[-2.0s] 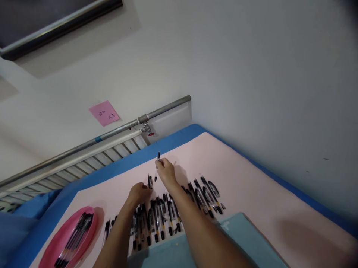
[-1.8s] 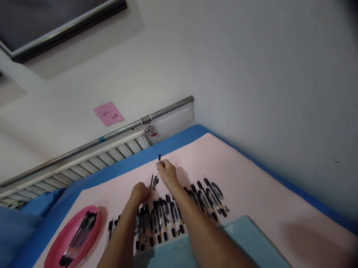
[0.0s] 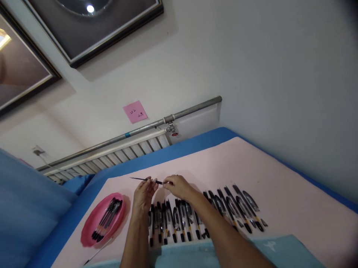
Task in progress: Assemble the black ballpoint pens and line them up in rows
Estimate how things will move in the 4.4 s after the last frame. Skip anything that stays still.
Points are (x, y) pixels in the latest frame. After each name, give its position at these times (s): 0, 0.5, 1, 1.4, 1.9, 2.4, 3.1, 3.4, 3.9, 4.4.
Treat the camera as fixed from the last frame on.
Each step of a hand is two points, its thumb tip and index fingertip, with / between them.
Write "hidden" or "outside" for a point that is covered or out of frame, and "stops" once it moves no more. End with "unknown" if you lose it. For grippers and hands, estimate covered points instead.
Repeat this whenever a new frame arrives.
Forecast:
black ballpoint pen barrel: (164, 183) (164, 184) (165, 184) (166, 181) (174, 170) (170, 174) (162, 188) (158, 188) (155, 190) (152, 190)
left hand: (151, 180)/(150, 178) (151, 180)/(150, 179) (151, 180)/(150, 180) (156, 179)/(156, 177) (174, 184)/(173, 184) (161, 182)/(161, 179) (149, 185)/(148, 182) (148, 186)/(146, 185) (144, 185)/(143, 185) (142, 186)/(142, 186)
right hand: (165, 184)/(161, 184) (164, 185)/(161, 185) (165, 184)/(162, 185) (165, 182)/(162, 181) (172, 168)/(170, 171) (169, 173)/(167, 176) (160, 187)/(160, 190) (158, 189)/(158, 189) (158, 193)/(156, 190) (156, 192)/(155, 190)

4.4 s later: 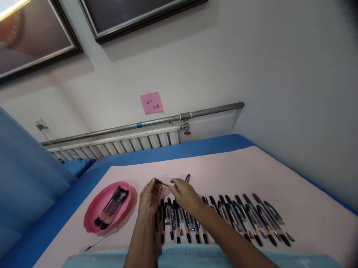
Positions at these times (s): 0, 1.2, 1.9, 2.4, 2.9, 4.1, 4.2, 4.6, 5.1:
clear and black pen cap: (187, 179) (187, 179) (176, 167) (173, 175) hidden hidden hidden hidden hidden
black ballpoint pen barrel: (141, 215) (141, 215) (141, 215) (141, 215) hidden (136, 221) (135, 224) (148, 208) (161, 202)
left hand: (155, 179)/(155, 179) (156, 178)/(155, 176) (171, 184)/(174, 184) (170, 184)/(171, 183) unknown
right hand: (172, 188)/(169, 185) (174, 183)/(172, 185) (176, 171)/(176, 166) (172, 178)/(173, 175) (171, 181)/(170, 179) (170, 188)/(168, 187) (169, 190)/(167, 189) (151, 202)/(150, 206) (156, 193)/(159, 200)

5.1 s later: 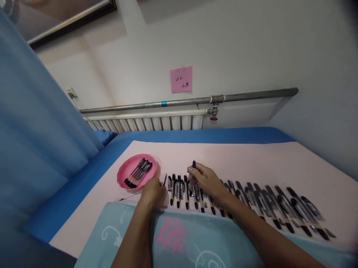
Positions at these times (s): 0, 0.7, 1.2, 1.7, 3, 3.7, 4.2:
black ballpoint pen barrel: (195, 176) (183, 184) (184, 184) (185, 184) (193, 179) (186, 185) (186, 181)
thin ink refill: (165, 181) (164, 169) (164, 167) (164, 169) hidden hidden hidden
left hand: (162, 188)/(162, 190) (165, 168)/(162, 169) stops
right hand: (189, 167)/(191, 174) (180, 187)/(187, 192) (180, 186)/(185, 191) (180, 187)/(186, 192) (183, 178)/(189, 185) (181, 187)/(183, 191) (181, 183)/(184, 189)

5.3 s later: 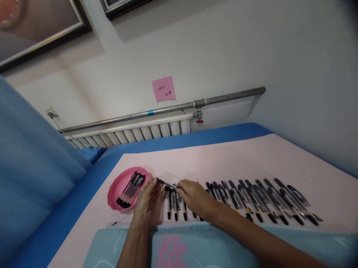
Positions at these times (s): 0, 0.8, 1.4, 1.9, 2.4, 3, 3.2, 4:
clear and black pen cap: (164, 194) (164, 194) (164, 194) (164, 194) (164, 194) (163, 184) (149, 179) (155, 178)
left hand: (157, 180)/(155, 179) (153, 179)/(152, 178) (155, 179)/(153, 179) (155, 179)/(154, 179) (158, 181)/(157, 181) (164, 187)/(163, 186) (150, 178)/(149, 178) (157, 179)/(154, 179)
right hand: (178, 189)/(178, 194) (177, 190)/(175, 186) (178, 190)/(177, 188) (178, 190)/(178, 190) (178, 189)/(179, 193) (180, 183)/(181, 187) (179, 187)/(179, 190) (178, 190)/(178, 195)

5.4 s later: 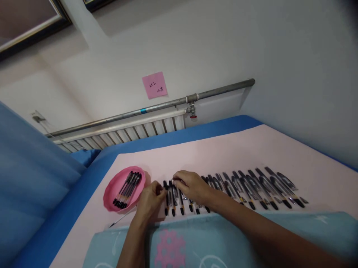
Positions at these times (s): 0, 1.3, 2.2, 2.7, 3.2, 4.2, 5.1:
black ballpoint pen barrel: (166, 197) (173, 190) (183, 178) (176, 189) (174, 194) stops
thin ink refill: hidden hidden (162, 190) (150, 180) stops
left hand: (166, 190)/(164, 192) (170, 186)/(171, 186) (164, 196)/(163, 199) (149, 178)/(147, 181) (151, 178)/(149, 179) stops
right hand: (176, 181)/(173, 182) (174, 189)/(171, 188) (176, 173)/(178, 176) (171, 193)/(176, 196) (171, 198)/(175, 200) stops

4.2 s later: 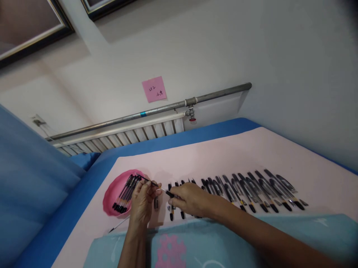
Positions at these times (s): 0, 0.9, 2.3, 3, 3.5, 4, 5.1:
black ballpoint pen barrel: (175, 197) (175, 197) (172, 191) (163, 181) (168, 174) (168, 176) (169, 179)
small pen tip cone: hidden hidden hidden hidden hidden (160, 197) (148, 181)
left hand: (151, 181)/(149, 182) (151, 181)/(149, 182) (159, 185)/(159, 183) unknown
right hand: (171, 200)/(174, 202) (172, 200)/(175, 201) (172, 196)/(175, 190) (175, 187)/(173, 188) (177, 179)/(173, 179) (177, 180)/(172, 180) (180, 180)/(174, 179)

